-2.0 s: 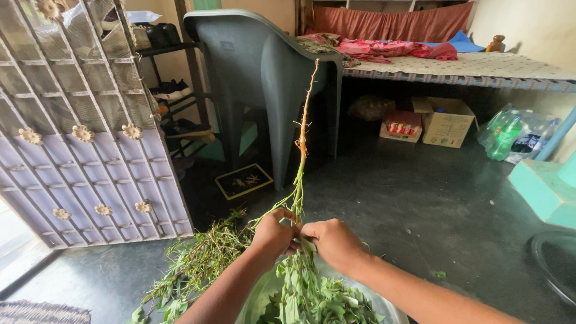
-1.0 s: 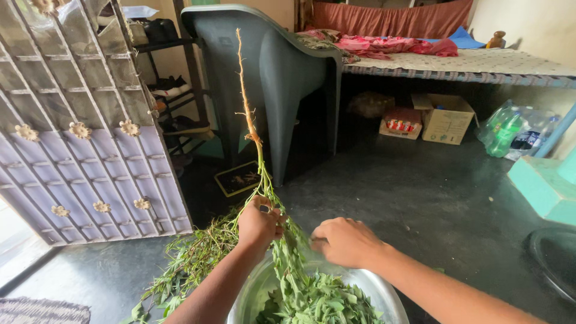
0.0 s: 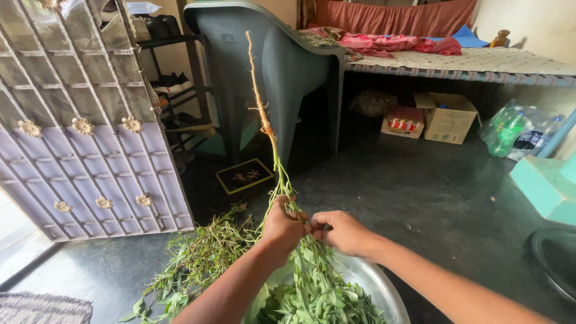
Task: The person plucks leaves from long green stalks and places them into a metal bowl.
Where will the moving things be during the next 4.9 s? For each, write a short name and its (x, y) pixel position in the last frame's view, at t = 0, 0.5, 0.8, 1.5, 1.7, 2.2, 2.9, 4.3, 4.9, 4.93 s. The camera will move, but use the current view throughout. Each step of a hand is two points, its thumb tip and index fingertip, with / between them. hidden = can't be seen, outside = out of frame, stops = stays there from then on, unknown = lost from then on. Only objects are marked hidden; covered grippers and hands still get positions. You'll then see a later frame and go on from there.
leafy green stalk with root: (284, 187) (285, 192) (289, 190) (312, 204) (311, 198) (309, 192) (314, 191) (272, 172) (292, 190) (290, 189)
left hand: (303, 227)/(292, 197) (305, 230)/(299, 203) (302, 229)/(300, 205) (315, 227)/(313, 228) (312, 224)/(310, 222) (314, 231)/(308, 211) (308, 223)/(302, 207) (299, 193)/(294, 194) (308, 210)/(302, 213) (308, 209)/(302, 211)
right hand: (316, 235)/(312, 237) (326, 254)/(322, 255) (330, 253)/(329, 254) (312, 240)/(302, 244) (308, 245)/(306, 249) (313, 237)/(307, 241) (314, 237)/(319, 251) (304, 220)/(310, 234) (311, 223)/(319, 233) (311, 223)/(318, 233)

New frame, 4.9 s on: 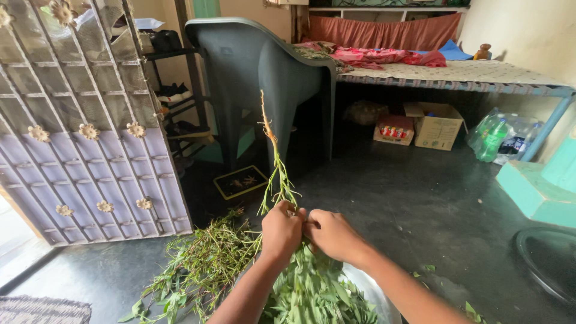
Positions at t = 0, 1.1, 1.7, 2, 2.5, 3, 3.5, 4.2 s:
leafy green stalk with root: (284, 193) (271, 184) (241, 185) (279, 187) (238, 195) (241, 191) (247, 188) (235, 204)
left hand: (301, 211)/(296, 214) (285, 195)/(291, 202) (279, 197)/(279, 203) (290, 202)/(291, 204) (272, 191)/(271, 199) (290, 195)/(284, 198) (298, 207)/(284, 195) (283, 198)/(269, 192)
right hand: (305, 224)/(311, 234) (311, 218)/(301, 228) (298, 222)/(300, 239) (298, 239)/(303, 250) (320, 240)/(328, 245) (307, 225)/(304, 210) (310, 213)/(306, 215) (295, 230)/(298, 228)

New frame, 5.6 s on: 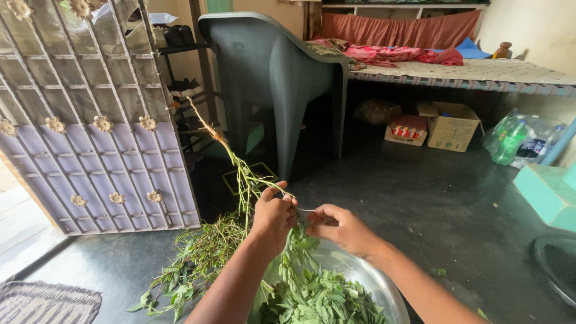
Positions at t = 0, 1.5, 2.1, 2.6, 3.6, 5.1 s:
leafy green stalk with root: (255, 184) (260, 204) (256, 197) (256, 207) (294, 194) (332, 198)
left hand: (289, 198)/(285, 183) (306, 200)/(308, 203) (297, 194)/(301, 198) (292, 195)/(295, 195) (316, 218)/(325, 217) (313, 218)/(317, 218)
right hand: (309, 230)/(308, 223) (307, 228)/(301, 237) (305, 242)/(308, 241) (302, 236)/(302, 239) (335, 224)/(340, 235) (322, 205)/(326, 208)

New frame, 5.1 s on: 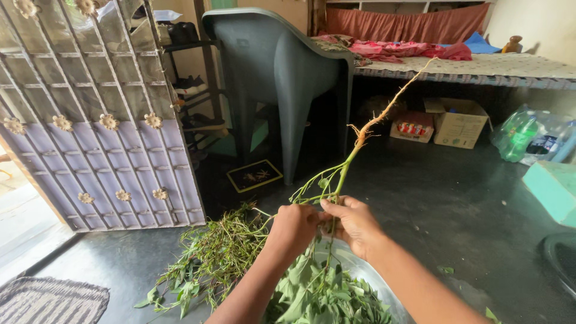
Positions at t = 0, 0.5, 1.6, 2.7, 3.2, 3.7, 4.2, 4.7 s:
leafy green stalk with root: (335, 195) (329, 197) (334, 203) (326, 198) (307, 202) (299, 198) (304, 194) (293, 190)
left hand: (315, 215)/(320, 215) (325, 229)/(325, 222) (323, 212)/(323, 208) (316, 201)/(317, 205) (316, 212)/(289, 216) (304, 207)/(307, 216) (308, 200)/(313, 211) (297, 197)/(301, 204)
right hand: (325, 202)/(329, 204) (324, 207)/(322, 209) (330, 223)/(324, 228) (328, 245)/(322, 238) (314, 243)/(316, 243) (322, 232)/(321, 230) (315, 229)/(312, 231) (307, 246)/(305, 249)

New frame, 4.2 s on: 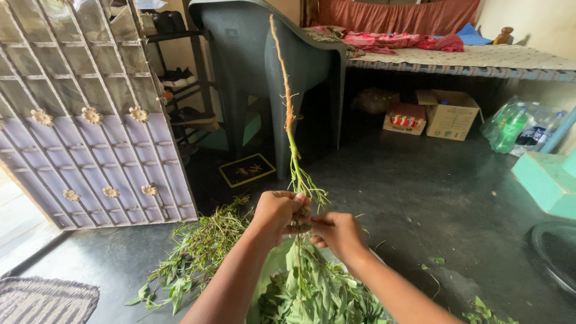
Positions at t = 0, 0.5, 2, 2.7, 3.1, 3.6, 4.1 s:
leafy green stalk with root: (299, 187) (288, 184) (310, 194) (284, 184) (295, 189) (295, 186) (308, 188)
left hand: (303, 193)/(308, 204) (291, 191)/(296, 198) (310, 204)/(314, 214) (298, 196)/(292, 187) (309, 214)/(311, 213) (305, 206)/(303, 206) (306, 210)/(307, 211)
right hand: (310, 223)/(308, 225) (302, 240)/(300, 242) (310, 236)/(306, 241) (305, 244)/(305, 250) (306, 228)/(304, 231) (310, 223)/(307, 229) (308, 222)/(309, 231)

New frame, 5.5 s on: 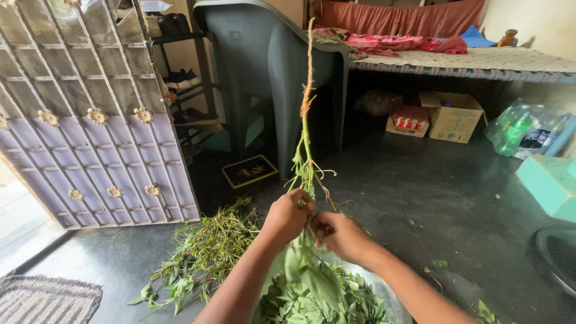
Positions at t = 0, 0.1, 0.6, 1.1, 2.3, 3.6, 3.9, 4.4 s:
leafy green stalk with root: (308, 183) (312, 184) (288, 186) (287, 184) (282, 185) (289, 184) (291, 182) (265, 183)
left hand: (310, 208)/(309, 205) (307, 202)/(301, 199) (296, 197)/(299, 204) (308, 199)/(300, 188) (311, 194)/(296, 193) (307, 196)/(311, 196) (308, 198)/(311, 201) (301, 189)/(303, 194)
right hand: (323, 235)/(314, 235) (324, 240)/(318, 241) (319, 228)/(318, 222) (317, 221)/(313, 224) (297, 244)/(300, 227) (318, 216)/(319, 221) (318, 228)/(318, 233) (305, 246)/(316, 234)

